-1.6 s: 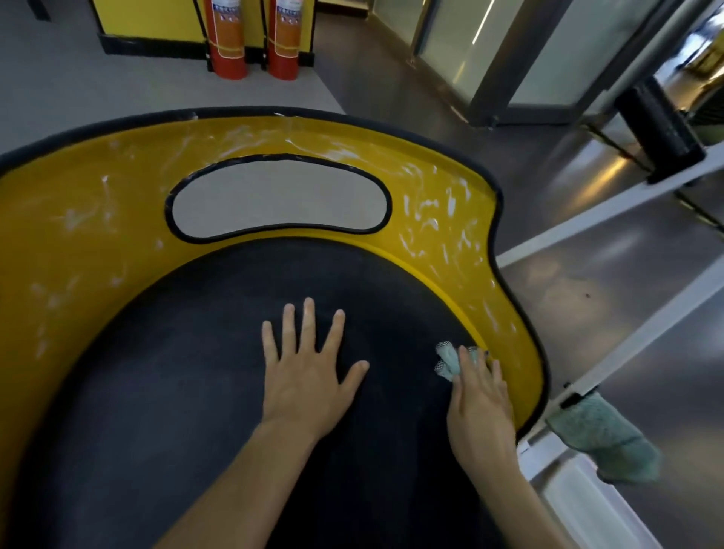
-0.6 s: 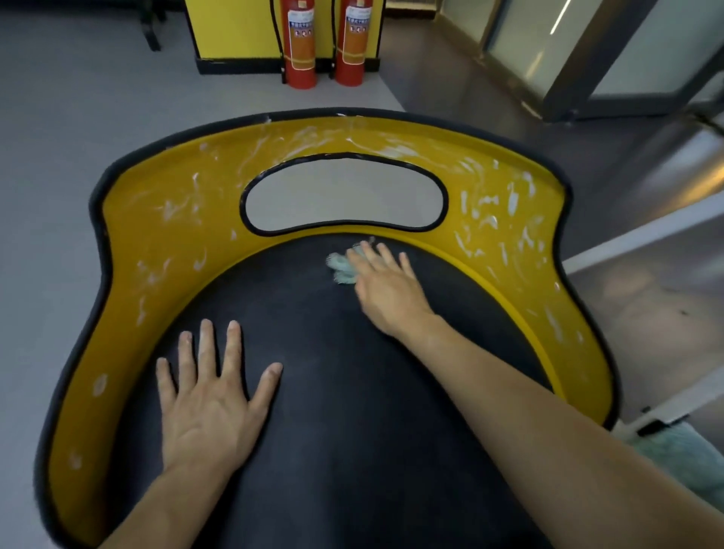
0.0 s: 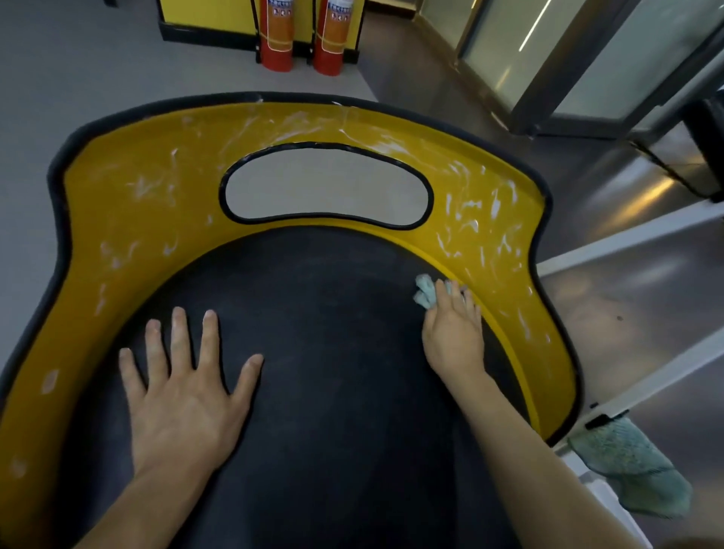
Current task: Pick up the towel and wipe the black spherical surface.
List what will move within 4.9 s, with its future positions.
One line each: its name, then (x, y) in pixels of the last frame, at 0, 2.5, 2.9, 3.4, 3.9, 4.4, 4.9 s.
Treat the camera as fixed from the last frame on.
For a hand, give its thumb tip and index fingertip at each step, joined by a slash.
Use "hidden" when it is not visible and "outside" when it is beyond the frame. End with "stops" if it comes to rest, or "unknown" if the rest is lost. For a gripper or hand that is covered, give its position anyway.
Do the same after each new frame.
green-grey mesh towel: (428, 291) (143, 343) (165, 392) (444, 304) (203, 314) (264, 445) (266, 431)
left hand: (255, 355)/(204, 316) (307, 453)/(270, 390) (251, 515)/(222, 451) (229, 406)/(183, 334) (205, 401)/(169, 340) (222, 464)/(187, 397) (231, 398)/(238, 393)
right hand: (438, 308)/(441, 286) (185, 331)/(126, 319) (209, 372)/(148, 357) (462, 323)/(457, 289) (239, 324)/(209, 281) (288, 417)/(262, 361) (263, 403)/(275, 364)

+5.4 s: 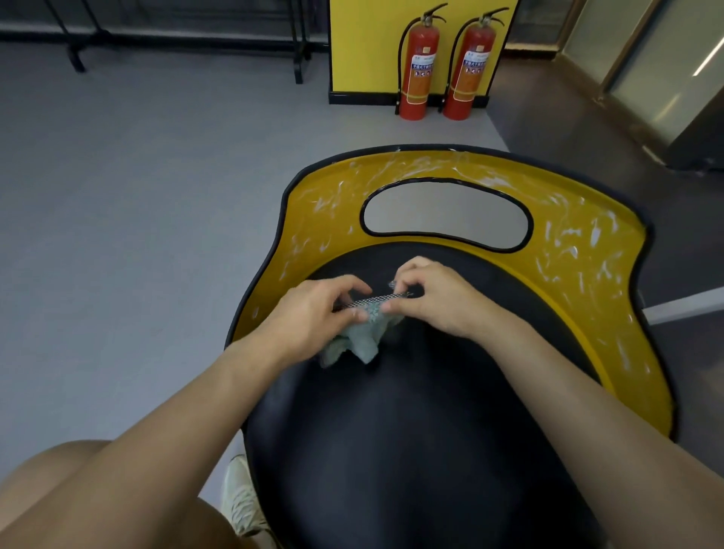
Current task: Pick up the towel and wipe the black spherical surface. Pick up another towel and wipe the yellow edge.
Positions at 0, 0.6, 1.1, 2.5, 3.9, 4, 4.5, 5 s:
green-grey mesh towel: (362, 328) (403, 335) (397, 396) (503, 362) stops
green-grey mesh towel: outside outside outside outside outside (702, 413) (374, 314) (328, 320)
left hand: (368, 312)/(372, 294) (361, 346)/(357, 340) (388, 425)/(369, 430) outside outside (713, 388)/(713, 376) (354, 303)/(344, 302) (316, 322)/(324, 307)
right hand: (380, 306)/(396, 305) (475, 371)/(478, 363) (418, 384)/(410, 369) outside outside outside (393, 294)/(380, 291) (316, 320)/(308, 321)

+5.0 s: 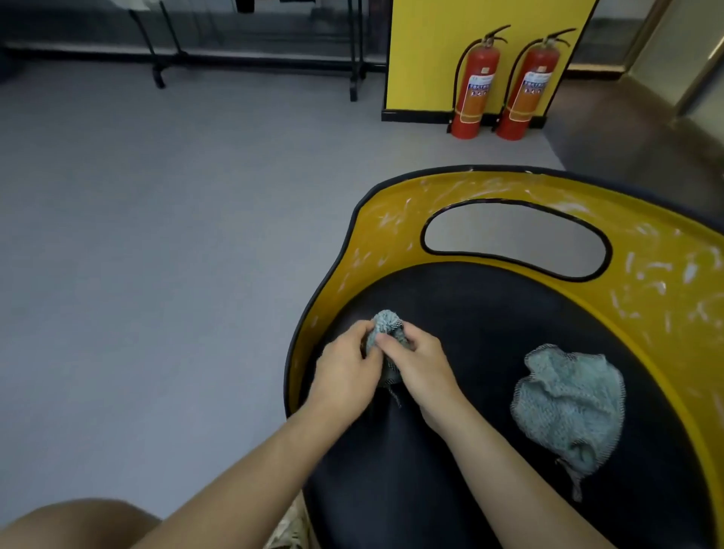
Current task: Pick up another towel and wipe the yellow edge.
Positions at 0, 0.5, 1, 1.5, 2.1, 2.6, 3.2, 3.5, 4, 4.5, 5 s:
green-grey mesh towel: (387, 336) (326, 362) (303, 364) (303, 354) (312, 343) (311, 340) (308, 338) (314, 320) (320, 309) (330, 314) (341, 281)
left hand: (380, 338)/(387, 323) (315, 393)/(300, 310) (311, 415)/(308, 302) (308, 415)/(308, 302) (304, 415)/(308, 303) (302, 415)/(309, 303) (303, 415)/(312, 304) (301, 415)/(311, 302) (307, 341)/(320, 286) (337, 290)/(348, 246) (336, 295)/(344, 253)
right hand: (379, 336)/(372, 336) (329, 381)/(334, 344) (291, 404)/(300, 367) (289, 383)/(311, 328) (307, 390)/(310, 342) (313, 385)/(314, 332) (309, 377)/(317, 321) (306, 361)/(322, 307) (302, 354)/(331, 298) (299, 346)/(323, 295) (307, 308)/(345, 276)

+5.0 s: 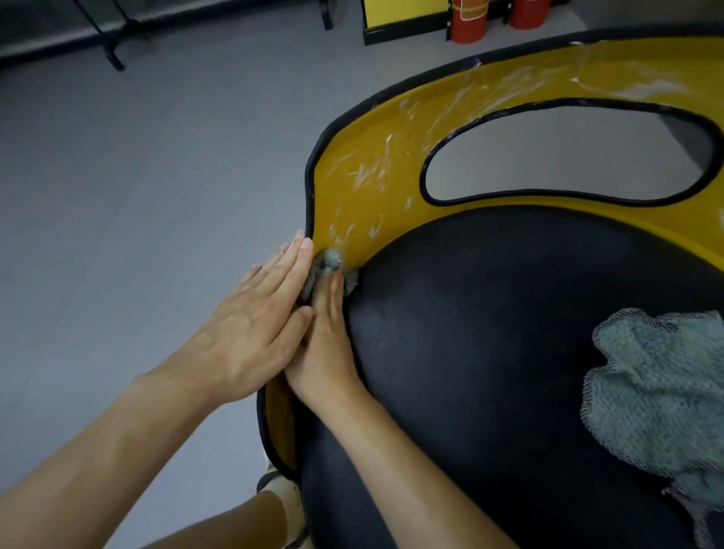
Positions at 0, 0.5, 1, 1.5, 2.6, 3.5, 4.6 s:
green-grey mesh towel: (327, 268) (335, 239) (322, 285) (344, 259) (365, 236) (383, 226) (413, 206)
left hand: (305, 305)/(308, 240) (311, 294)/(308, 236) (326, 269)/(306, 185) (332, 226)/(315, 116) (336, 221)/(321, 118) (340, 218)/(318, 116) (338, 213)/(318, 116)
right hand: (282, 318)/(326, 265) (292, 282)/(344, 231) (284, 342)/(313, 269) (306, 337)/(319, 254) (318, 298)/(353, 238) (340, 273)/(385, 225) (367, 246)/(417, 205)

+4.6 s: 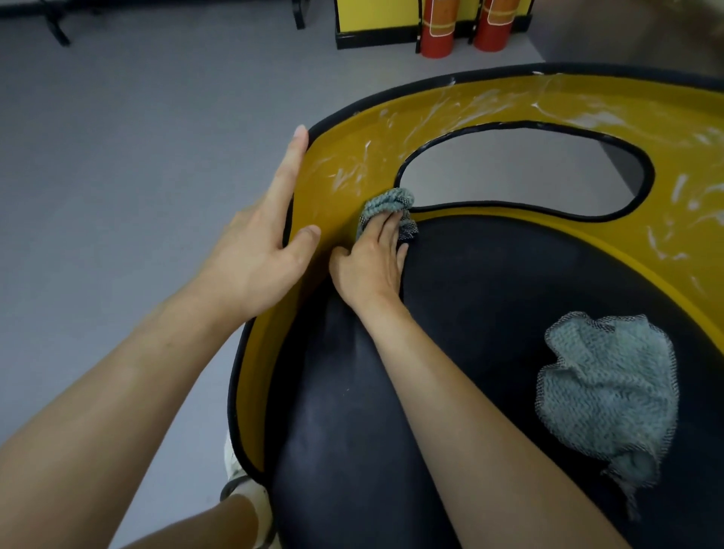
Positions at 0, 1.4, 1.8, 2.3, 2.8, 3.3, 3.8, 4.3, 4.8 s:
green-grey mesh towel: (387, 213) (308, 270) (326, 244) (329, 183) (335, 171) (339, 160) (335, 183) (340, 213) (358, 224)
left hand: (317, 217)/(302, 120) (306, 182)/(305, 121) (293, 184)/(305, 116) (320, 200)/(307, 118) (364, 237)/(319, 103) (367, 236)/(322, 107) (371, 228)/(326, 109) (372, 224)/(326, 112) (372, 220)/(327, 110)
right hand: (340, 250)/(390, 212) (292, 344)/(301, 274) (291, 323)/(317, 254) (273, 276)/(312, 193) (289, 259)/(317, 175) (278, 253)/(315, 165) (291, 262)/(323, 182) (291, 283)/(322, 216) (304, 292)/(341, 232)

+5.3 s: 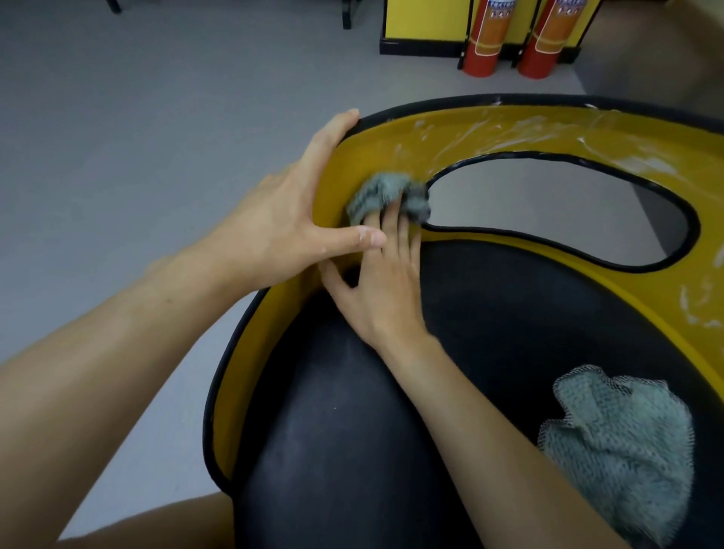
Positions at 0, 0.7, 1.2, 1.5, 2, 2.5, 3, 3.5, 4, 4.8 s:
green-grey mesh towel: (388, 197) (397, 229) (407, 178) (411, 220) (404, 232) (398, 177) (405, 149) (399, 234) (405, 182) (457, 138)
left hand: (387, 232)/(357, 111) (388, 236)/(359, 112) (391, 232)/(358, 111) (392, 233)/(357, 109) (389, 225)/(358, 108) (358, 162)/(355, 105) (358, 161)/(357, 104) (360, 161)/(355, 104) (369, 168)/(359, 102) (425, 172)/(412, 79)
right hand: (323, 259)/(375, 200) (326, 278)/(376, 225) (339, 239)/(393, 180) (337, 264)/(391, 222) (331, 278)/(383, 236) (320, 242)/(379, 181) (321, 210)/(388, 147) (328, 266)/(383, 229) (321, 228)/(384, 181) (372, 195)/(438, 139)

